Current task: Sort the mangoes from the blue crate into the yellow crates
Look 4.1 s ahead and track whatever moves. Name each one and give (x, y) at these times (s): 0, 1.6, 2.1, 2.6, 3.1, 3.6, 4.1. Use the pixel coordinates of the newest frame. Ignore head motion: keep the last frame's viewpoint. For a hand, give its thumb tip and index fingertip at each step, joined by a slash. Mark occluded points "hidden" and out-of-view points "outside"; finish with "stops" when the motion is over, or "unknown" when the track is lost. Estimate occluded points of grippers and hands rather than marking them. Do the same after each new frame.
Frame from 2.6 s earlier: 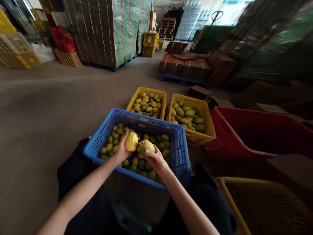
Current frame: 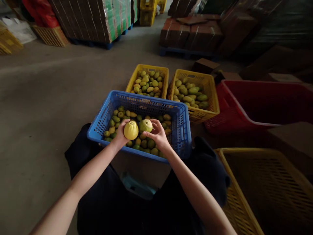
green mango: (145, 127) hidden hidden (196, 168) (146, 131) (150, 133) (154, 136)
left hand: (129, 120)/(131, 121) (129, 121)/(137, 121) (128, 120)/(137, 121) (128, 121)/(134, 120) (129, 118)/(132, 120) (132, 119)/(137, 121) (134, 120)/(138, 121)

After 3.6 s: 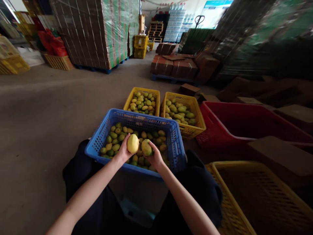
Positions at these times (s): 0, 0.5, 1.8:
left hand: (130, 134)/(134, 137) (132, 135)/(135, 137) (126, 140)/(134, 136)

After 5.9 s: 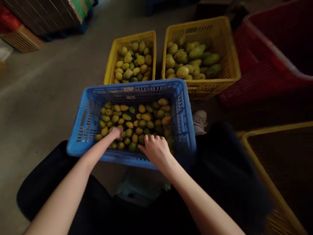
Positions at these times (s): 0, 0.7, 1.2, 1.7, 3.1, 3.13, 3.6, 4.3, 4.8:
large green mango: hidden (148, 130) (174, 121) (152, 121) (52, 125) (52, 126) (64, 158) (75, 150) (86, 146)
wrinkled yellow mango: hidden hidden hidden hidden (69, 130) (70, 131) (56, 157) (70, 148) (77, 139)
right hand: (139, 146)/(145, 141) (145, 123)/(145, 123) (168, 116)/(169, 114) (146, 118)/(151, 115) (44, 110)/(54, 107) (45, 114)/(54, 108) (67, 157)/(67, 155) (78, 146)/(80, 140) (89, 137)/(84, 139)

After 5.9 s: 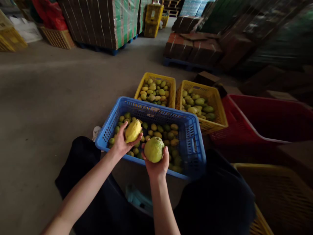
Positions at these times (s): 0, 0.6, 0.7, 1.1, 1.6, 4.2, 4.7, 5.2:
large green mango: (154, 149) (152, 148) (153, 149) (157, 150) (157, 150) (194, 102) stops
wrinkled yellow mango: (133, 131) (136, 136) (136, 137) (133, 138) (138, 137) hidden hidden hidden
left hand: (128, 123)/(138, 124) (133, 127)/(142, 130) (134, 127)/(142, 132) (130, 130)/(137, 132) (136, 126)/(145, 129) (146, 153)/(145, 158) (129, 141)/(126, 139) (121, 132)/(119, 127)
right hand: (165, 145)/(152, 141) (161, 145)/(153, 144) (161, 145)/(154, 144) (163, 146)/(155, 146) (169, 148)/(160, 146) unknown

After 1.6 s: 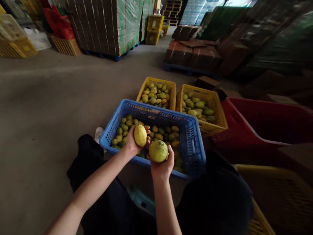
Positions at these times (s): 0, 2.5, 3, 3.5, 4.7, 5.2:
large green mango: (158, 151) (193, 105) stops
left hand: (138, 125)/(146, 127) (148, 153)/(146, 158) (131, 142)/(128, 140) (124, 133)/(121, 129) unknown

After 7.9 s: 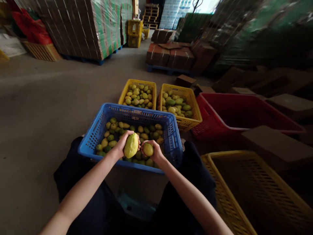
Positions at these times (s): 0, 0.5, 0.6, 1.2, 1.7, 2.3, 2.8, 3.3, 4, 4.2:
small yellow-green mango: (148, 149) (153, 149) (152, 149) (147, 145) (139, 141) (129, 137) (134, 145) (116, 137) (132, 146) (135, 145)
long yellow-green mango: (131, 146) (131, 144) (131, 144) (131, 140) (136, 147) (151, 141) (144, 140) (155, 148) (149, 149) (149, 146)
left hand: (134, 132)/(139, 136) (132, 130)/(136, 135) (132, 130)/(136, 135) (129, 131)/(136, 132) (133, 137)/(138, 134) (125, 128)/(128, 131) (131, 138)/(130, 138) (113, 135)/(120, 132) (137, 153)/(134, 140) (140, 152)/(137, 138)
right hand: (148, 142)/(144, 144) (153, 140)/(149, 143) (152, 141)/(148, 143) (148, 138)/(143, 136) (131, 152)/(135, 138) (142, 146)/(151, 135) (138, 144)/(142, 133) (156, 139)/(152, 139) (143, 154)/(147, 143) (144, 152)/(148, 140)

